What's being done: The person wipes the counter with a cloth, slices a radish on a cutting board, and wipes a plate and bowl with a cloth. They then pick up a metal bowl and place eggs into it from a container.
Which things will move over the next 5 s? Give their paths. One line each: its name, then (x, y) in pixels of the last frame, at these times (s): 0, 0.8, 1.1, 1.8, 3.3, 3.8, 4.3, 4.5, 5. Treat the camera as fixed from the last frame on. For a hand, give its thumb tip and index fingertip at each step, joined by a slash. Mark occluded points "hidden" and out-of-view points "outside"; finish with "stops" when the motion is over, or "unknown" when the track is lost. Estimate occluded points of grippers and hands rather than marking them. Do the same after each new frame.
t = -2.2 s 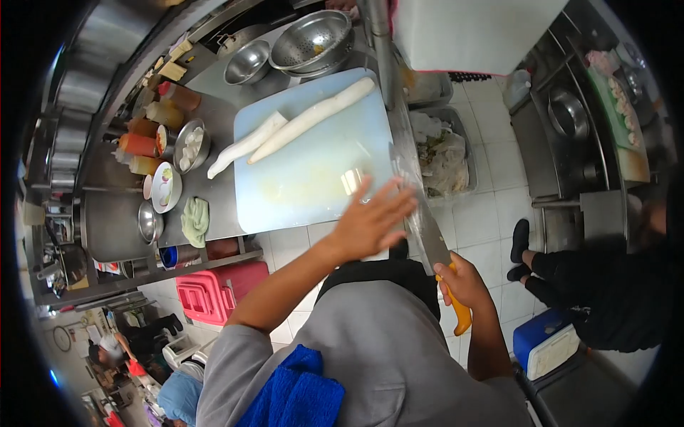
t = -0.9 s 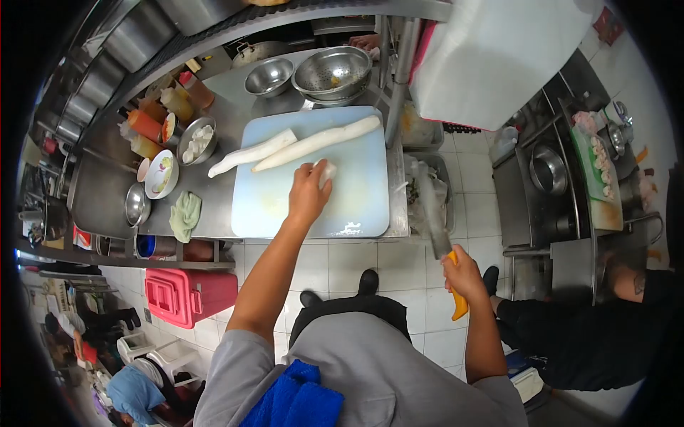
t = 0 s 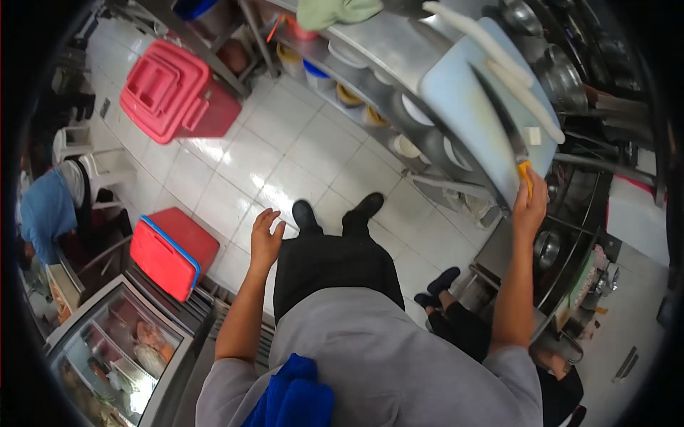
large knife with orange handle: (509, 130) (510, 147) stops
empty white bowl: (457, 153) hidden hidden (430, 213) (497, 87) (520, 94) stops
white plate: hidden hidden hidden hidden (316, 102) (369, 34) (451, 48) (432, 52) (420, 51)
left hand: (282, 220)/(278, 208) (397, 117)/(392, 114) (414, 110)/(412, 105) (408, 112)/(406, 107) (282, 119)/(291, 96) (314, 43)/(318, 41) (404, 63)/(410, 42) (387, 56)/(391, 35) (374, 61)/(379, 43)
right hand: (517, 181)/(518, 169) (449, 163)/(457, 159) (455, 172)/(462, 167) (433, 260)/(433, 248) (500, 143)/(506, 132) unknown

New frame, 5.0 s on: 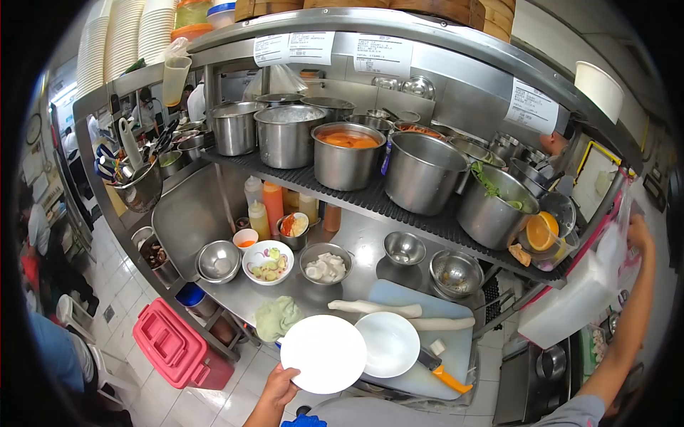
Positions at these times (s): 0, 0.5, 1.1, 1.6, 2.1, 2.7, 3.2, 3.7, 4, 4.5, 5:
white plate: (323, 353) (340, 326) (341, 329) (357, 323) (357, 318) (358, 321) (360, 328) (365, 313) (364, 301) (363, 253) (381, 274)
white paper towel: (613, 243) (641, 244) (332, 325) (360, 308) (358, 291) (357, 309) (366, 295) (368, 297) (378, 280) (376, 239) (392, 246)
small steel mixing bowl: (404, 248) (404, 248) (404, 248) (404, 248) (404, 248) (404, 248) (404, 248) (404, 248) (404, 248) (422, 267) (448, 293)
left hand: (298, 370)/(301, 354) (311, 341)/(314, 323) (313, 336)/(319, 323) (328, 328)/(336, 317) (334, 323)/(339, 313) (336, 326)/(342, 317) (335, 332)/(339, 323) (339, 312)/(343, 307) (339, 306)/(344, 299) (355, 253)/(353, 245) (369, 251)/(371, 252)
right hand: (627, 228)/(627, 224) (665, 259)/(665, 238) (371, 310)/(370, 305) (374, 292)/(372, 284) (367, 313)/(368, 300) (357, 343)/(358, 332) (380, 302)/(378, 299) (374, 300)/(368, 299) (388, 270)/(393, 258) (419, 251)/(427, 237) (460, 315)/(458, 312)

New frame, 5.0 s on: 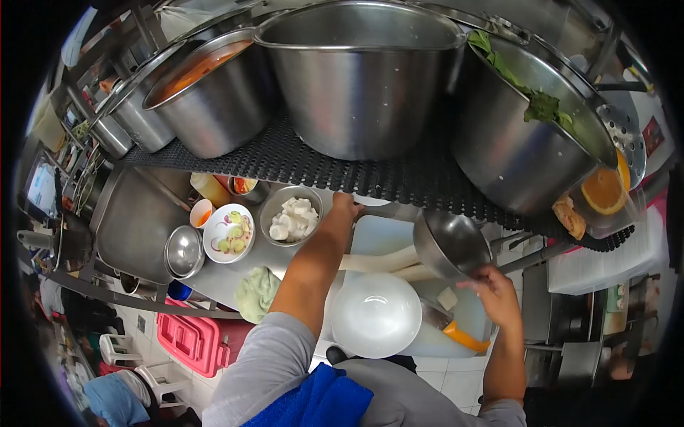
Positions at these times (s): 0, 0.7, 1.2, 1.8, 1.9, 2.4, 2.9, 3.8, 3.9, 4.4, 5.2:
empty white bowl: (375, 315) (371, 314) (373, 187) (367, 182) stops
white paper towel: (352, 197) (390, 200) hidden hidden hidden hidden hidden hidden hidden hidden hidden
small steel mixing bowl: (452, 244) (480, 283) (482, 300) (438, 306) (407, 315) (312, 323) (308, 324) (317, 323) (314, 325) (312, 320) (266, 346)
left hand: (349, 175)/(352, 174) (336, 308)/(338, 303) (356, 190)/(363, 193) (364, 245)/(376, 239) (355, 294)/(371, 271) (281, 329)/(284, 308) (278, 335)/(277, 319) (286, 337)/(285, 317) (284, 338)/(283, 321) (286, 336)/(282, 315) (250, 359)/(244, 341)
right hand: (470, 281)/(468, 275) (487, 324)/(484, 318) (490, 344)/(490, 338) (453, 348)/(455, 336) (432, 350)/(432, 335) unknown

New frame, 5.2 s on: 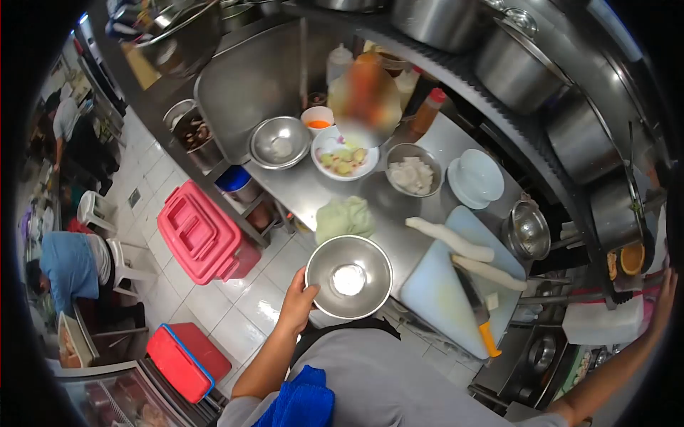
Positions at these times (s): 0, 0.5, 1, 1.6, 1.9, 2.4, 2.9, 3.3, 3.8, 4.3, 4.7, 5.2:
small steel mixing bowl: (348, 276) (266, 290) (221, 297) (136, 284) (110, 283) (89, 217) (90, 195) (88, 145) (104, 119) (117, 108) (125, 108) (133, 103)
left hand: (317, 284)/(313, 262) (234, 295)/(234, 274) (201, 312)/(196, 297) (129, 302)/(126, 295) (109, 299)/(108, 294) (85, 230)/(87, 227) (88, 201)/(92, 201) (85, 151)/(88, 151) (101, 121)/(103, 122) (113, 108)/(115, 110) (120, 109)/(123, 111) (129, 105)/(131, 107)
right hand: (663, 252)/(662, 236) (191, 399)/(172, 372) (223, 277)/(218, 259) (184, 271)/(189, 269) (215, 246)/(221, 249) (167, 212)/(173, 216) (101, 162)/(104, 163) (130, 140)/(134, 140) (137, 105)/(139, 106) (145, 90)/(148, 86) (145, 93)/(147, 87) (142, 88)/(146, 86)

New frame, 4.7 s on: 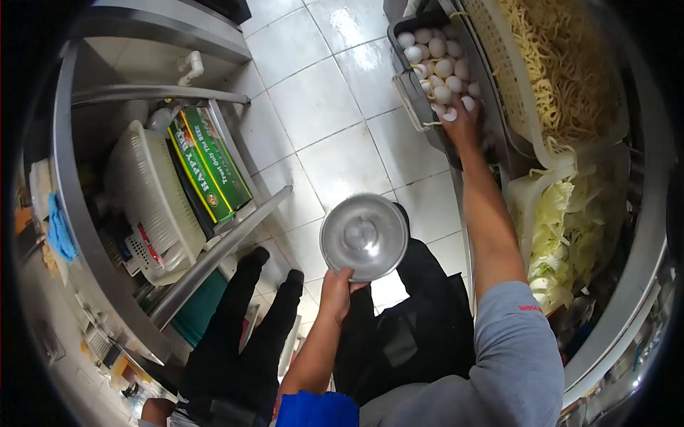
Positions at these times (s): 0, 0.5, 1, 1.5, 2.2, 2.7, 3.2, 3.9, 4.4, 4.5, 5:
small steel mixing bowl: (364, 237) (384, 170) (411, 161) (401, 164) (406, 167) (405, 166) (411, 165) (411, 173) (395, 170) stops
white egg: hidden hidden (410, 148) (401, 150) (405, 154) (404, 154) (410, 152) (413, 154) (396, 151) stops
white egg: (467, 104) (477, 114) (419, 160) (412, 167) (414, 171) (413, 170) (419, 169) (426, 170) (411, 167) stops
white egg: hidden hidden (405, 171) (393, 171) (396, 173) (395, 172) (401, 171) (407, 172) (391, 171) stops
white egg: hidden hidden hidden hidden hidden hidden (466, 127) (391, 169) (374, 167) stops
white egg: hidden hidden hidden hidden hidden hidden hidden (415, 189) (401, 187) stops
left hand: (350, 265)/(353, 254) (369, 195)/(373, 190) (392, 184)/(386, 160) (381, 183)/(376, 165) (385, 183)/(383, 164) (385, 181)/(383, 162) (391, 180)/(388, 160) (387, 185)/(387, 164) (371, 186)/(371, 165) stops
right hand: (438, 114)/(452, 91) (449, 110)/(462, 107) (405, 174)/(412, 164) (460, 124)/(471, 124) (472, 129)/(485, 116) (472, 128)/(482, 114) (473, 133)/(480, 120) (454, 127)/(470, 119) (452, 142)/(453, 123) stops

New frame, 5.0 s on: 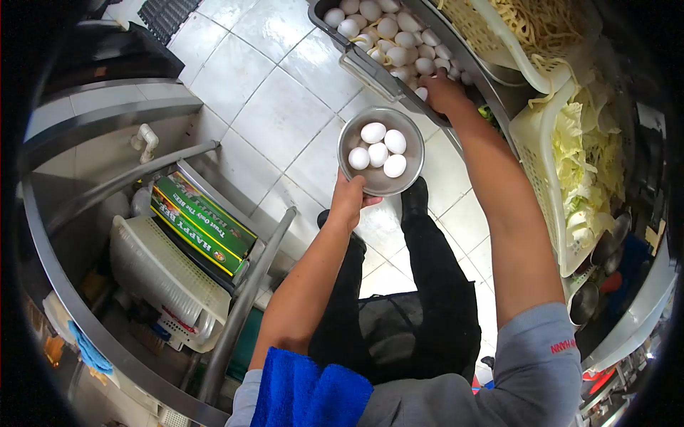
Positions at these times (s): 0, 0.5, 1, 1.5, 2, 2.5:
small steel mixing bowl: (381, 151) (388, 145) (384, 160) (373, 168) (377, 198) (468, 355)
white egg: (373, 132) (381, 126) (365, 143) (352, 152) (359, 177) hidden
white egg: (395, 141) (390, 139) (385, 137) (370, 144) (380, 172) hidden
white egg: (377, 155) (385, 148) (364, 160) (352, 170) (352, 196) hidden
white egg: (359, 158) (366, 150) (375, 178) (364, 186) (363, 217) hidden
white egg: (394, 165) (401, 161) (399, 174) (389, 179) (390, 215) hidden
white egg: hidden (402, 130) (382, 165) (371, 172) (374, 204) hidden
white egg: hidden (421, 134) (405, 149) (392, 154) (401, 188) hidden
white egg: hidden hidden (424, 66) (427, 70) (448, 151) (506, 371)
white egg: hidden hidden hidden hidden (444, 185) (481, 387)
left hand: (363, 178)/(355, 156) (371, 172)/(363, 150) (364, 183)/(360, 165) (355, 192)/(349, 174) (354, 220)/(349, 199) (442, 375)/(457, 344)
right hand: (426, 99)/(424, 82) (398, 144)/(413, 115) (417, 68)/(430, 51) (417, 72)/(432, 57) (459, 145)/(449, 144) (491, 385)/(518, 363)

